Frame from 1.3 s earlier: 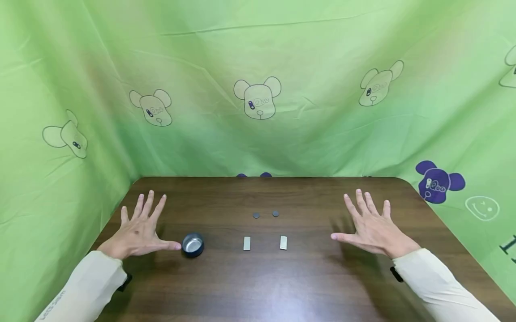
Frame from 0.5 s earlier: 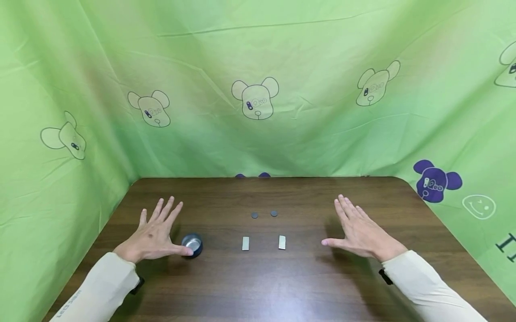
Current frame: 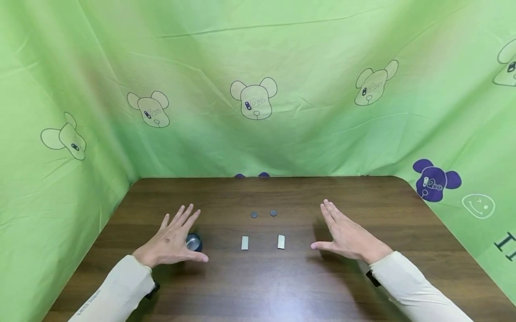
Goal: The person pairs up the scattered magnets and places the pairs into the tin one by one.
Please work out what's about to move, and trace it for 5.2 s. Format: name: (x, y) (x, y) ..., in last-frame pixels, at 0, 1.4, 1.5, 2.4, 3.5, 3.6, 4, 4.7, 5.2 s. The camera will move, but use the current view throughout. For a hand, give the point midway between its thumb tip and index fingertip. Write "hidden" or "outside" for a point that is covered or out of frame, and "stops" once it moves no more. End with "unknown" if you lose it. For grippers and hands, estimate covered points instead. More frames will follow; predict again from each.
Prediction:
left hand: (217, 232) (241, 242) (243, 243) (249, 243) (257, 242) (258, 242) (259, 241) (263, 240) (264, 240)
right hand: (331, 224) (312, 236) (310, 236) (303, 238) (294, 241) (294, 241) (294, 240) (290, 241) (287, 241)

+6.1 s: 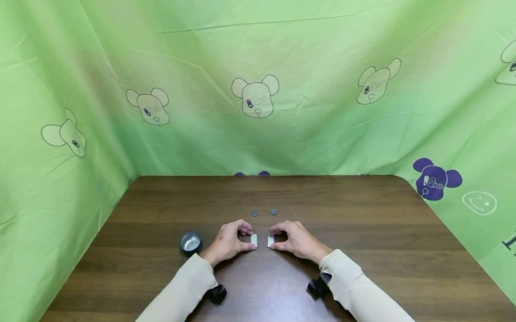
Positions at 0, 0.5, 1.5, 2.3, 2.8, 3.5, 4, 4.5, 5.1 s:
left hand: (268, 239) (270, 239) (270, 239) (239, 230) (218, 231) (210, 239) stops

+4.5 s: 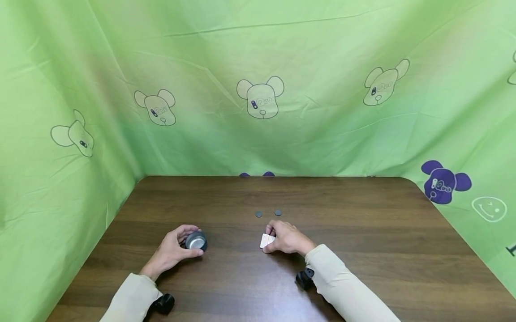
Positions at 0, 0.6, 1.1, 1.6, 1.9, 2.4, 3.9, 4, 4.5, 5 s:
rectangular silver magnet: (264, 241) (264, 236) (256, 234) (245, 231) (238, 231) (230, 231) (210, 233) (210, 233) (206, 234) (203, 234)
rectangular silver magnet: (269, 241) (269, 240) (259, 239) (246, 237) (239, 237) (231, 237) (212, 239) (211, 239) (207, 240) (205, 240)
right hand: (280, 244) (281, 238) (272, 235) (260, 233) (254, 233) (246, 232) (226, 234) (225, 234) (221, 235) (219, 236)

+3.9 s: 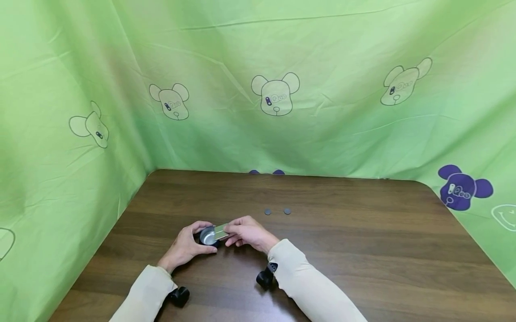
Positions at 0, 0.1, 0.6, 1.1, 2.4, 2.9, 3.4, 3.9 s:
rectangular silver magnet: (220, 229) (220, 229) (216, 230) (213, 229) (212, 232) stops
rectangular silver magnet: (222, 235) (220, 235) (217, 236) (214, 236) (213, 238) stops
left hand: (230, 238) (229, 238) (229, 238) (229, 238) (230, 237) (229, 237) (228, 236) (235, 220)

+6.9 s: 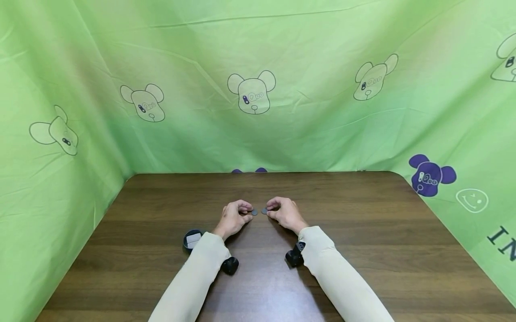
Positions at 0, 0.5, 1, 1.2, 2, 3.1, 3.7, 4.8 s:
left hand: (267, 212) (266, 212) (266, 212) (256, 208) (211, 232) (209, 239) stops

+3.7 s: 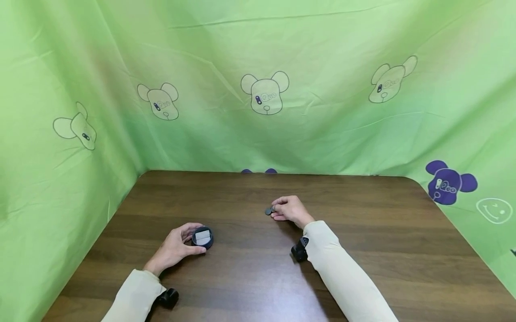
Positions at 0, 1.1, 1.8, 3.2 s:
round dark magnet: (268, 212) (264, 214) (251, 216) (219, 229)
round dark magnet: (272, 208) (266, 211) (255, 212) (222, 224)
right hand: (285, 207) (280, 210) (268, 211) (235, 222)

